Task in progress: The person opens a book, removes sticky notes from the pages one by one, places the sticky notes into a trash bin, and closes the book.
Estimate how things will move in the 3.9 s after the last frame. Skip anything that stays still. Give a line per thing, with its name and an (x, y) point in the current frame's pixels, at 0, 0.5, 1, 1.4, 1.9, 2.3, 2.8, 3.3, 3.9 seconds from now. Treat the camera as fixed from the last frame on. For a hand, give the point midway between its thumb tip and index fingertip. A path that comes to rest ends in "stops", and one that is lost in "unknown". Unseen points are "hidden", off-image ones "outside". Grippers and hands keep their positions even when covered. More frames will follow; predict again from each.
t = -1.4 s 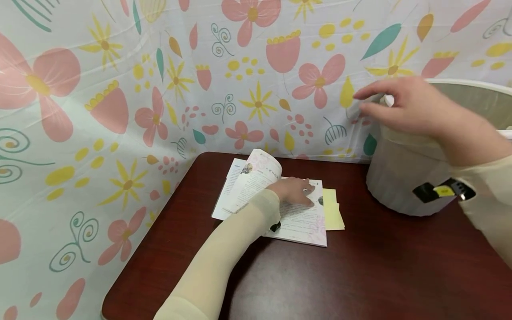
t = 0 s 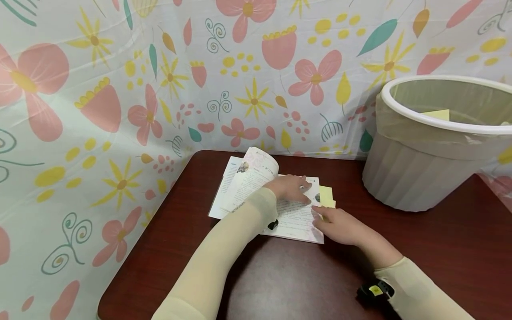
left hand: (320, 194) (321, 194) (321, 193) (320, 193) (321, 194) (320, 193) (319, 190) (318, 184) (305, 176)
right hand: (320, 214) (320, 214) (318, 220) (318, 212) (319, 192) (324, 188) (318, 193) (319, 196) unknown

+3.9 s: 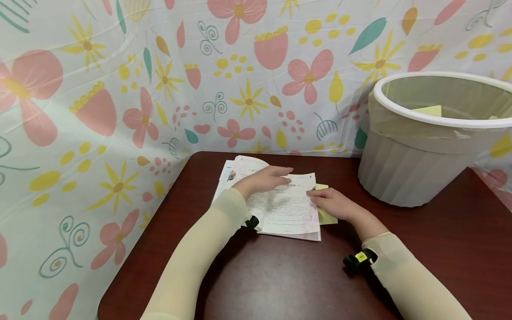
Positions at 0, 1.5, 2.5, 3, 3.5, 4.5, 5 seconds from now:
left hand: (301, 174) (276, 199) (273, 195) (266, 192) (259, 191) (240, 187) (247, 193)

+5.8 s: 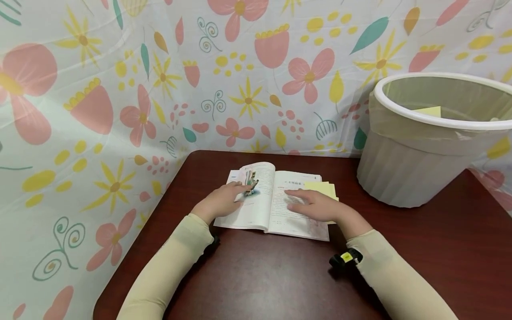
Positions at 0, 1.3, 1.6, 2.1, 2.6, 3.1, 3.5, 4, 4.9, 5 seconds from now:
left hand: (257, 194) (262, 186) (271, 175) (289, 151) (312, 159) (317, 183) (316, 190) (316, 190) (319, 195) (319, 195)
right hand: (295, 199) (324, 197) unknown

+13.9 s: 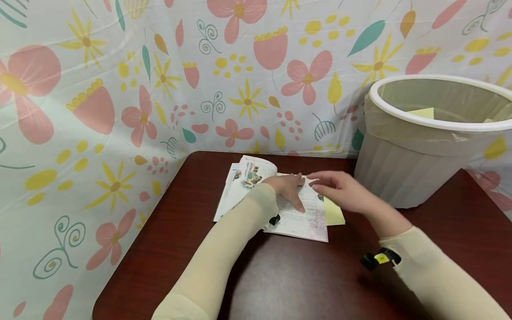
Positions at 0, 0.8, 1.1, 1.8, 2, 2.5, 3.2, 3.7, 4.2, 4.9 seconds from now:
right hand: (319, 183) (317, 192) (330, 181) (336, 181) (328, 187) (322, 194) stops

